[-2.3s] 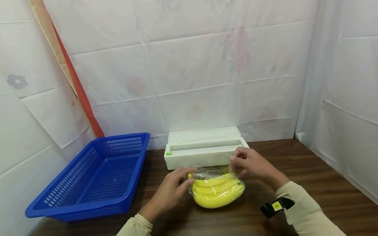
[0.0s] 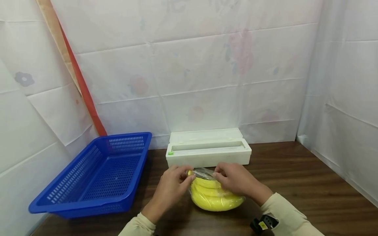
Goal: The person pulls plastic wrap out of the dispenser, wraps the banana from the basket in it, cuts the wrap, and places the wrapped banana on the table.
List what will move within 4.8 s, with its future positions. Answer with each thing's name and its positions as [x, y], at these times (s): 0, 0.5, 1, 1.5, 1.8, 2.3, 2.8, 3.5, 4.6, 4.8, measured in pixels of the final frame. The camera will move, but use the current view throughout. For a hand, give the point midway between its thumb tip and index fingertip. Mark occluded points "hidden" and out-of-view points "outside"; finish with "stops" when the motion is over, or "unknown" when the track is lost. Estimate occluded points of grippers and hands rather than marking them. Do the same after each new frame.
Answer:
right hand: [209, 177] [208, 180] [208, 182] [211, 181] [213, 174] [213, 170] [207, 173] [204, 172] [203, 187] [204, 185]

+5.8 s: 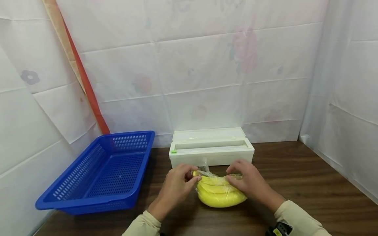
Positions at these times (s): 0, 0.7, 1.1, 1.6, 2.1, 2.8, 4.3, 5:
bunch of yellow bananas: [220, 191] [222, 192] [223, 192] [223, 192] [223, 192] [223, 191] [224, 187] [226, 186]
sheet of clear plastic wrap: [213, 180] [215, 181] [215, 180] [215, 180] [216, 179] [215, 179] [215, 174] [216, 173]
left hand: [194, 175] [194, 174] [192, 171] [191, 170] [199, 166] [204, 158] [197, 157] [193, 153]
right hand: [222, 177] [225, 183] [225, 184] [225, 184] [225, 184] [225, 184] [227, 181] [229, 181]

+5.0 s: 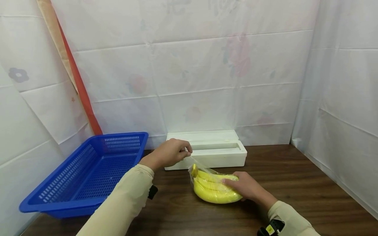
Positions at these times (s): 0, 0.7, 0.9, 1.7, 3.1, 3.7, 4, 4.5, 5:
left hand: [186, 155] [187, 155] [187, 161] [194, 168] [193, 164] [192, 168] [190, 169] [188, 171] [186, 169]
right hand: [221, 183] [222, 182] [222, 182] [223, 183] [223, 184] [222, 183] [222, 183] [222, 180] [224, 175]

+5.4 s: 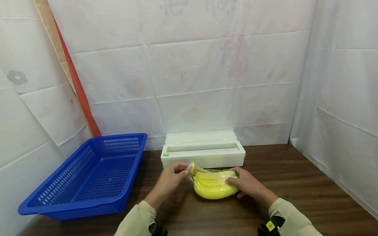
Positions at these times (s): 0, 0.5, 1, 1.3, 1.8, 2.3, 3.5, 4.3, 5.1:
left hand: [185, 170] [186, 171] [187, 172] [188, 172] [187, 173] [187, 175] [184, 168] [179, 167] [172, 175]
right hand: [222, 176] [223, 179] [222, 179] [222, 179] [222, 179] [222, 177] [222, 173] [226, 169] [232, 169]

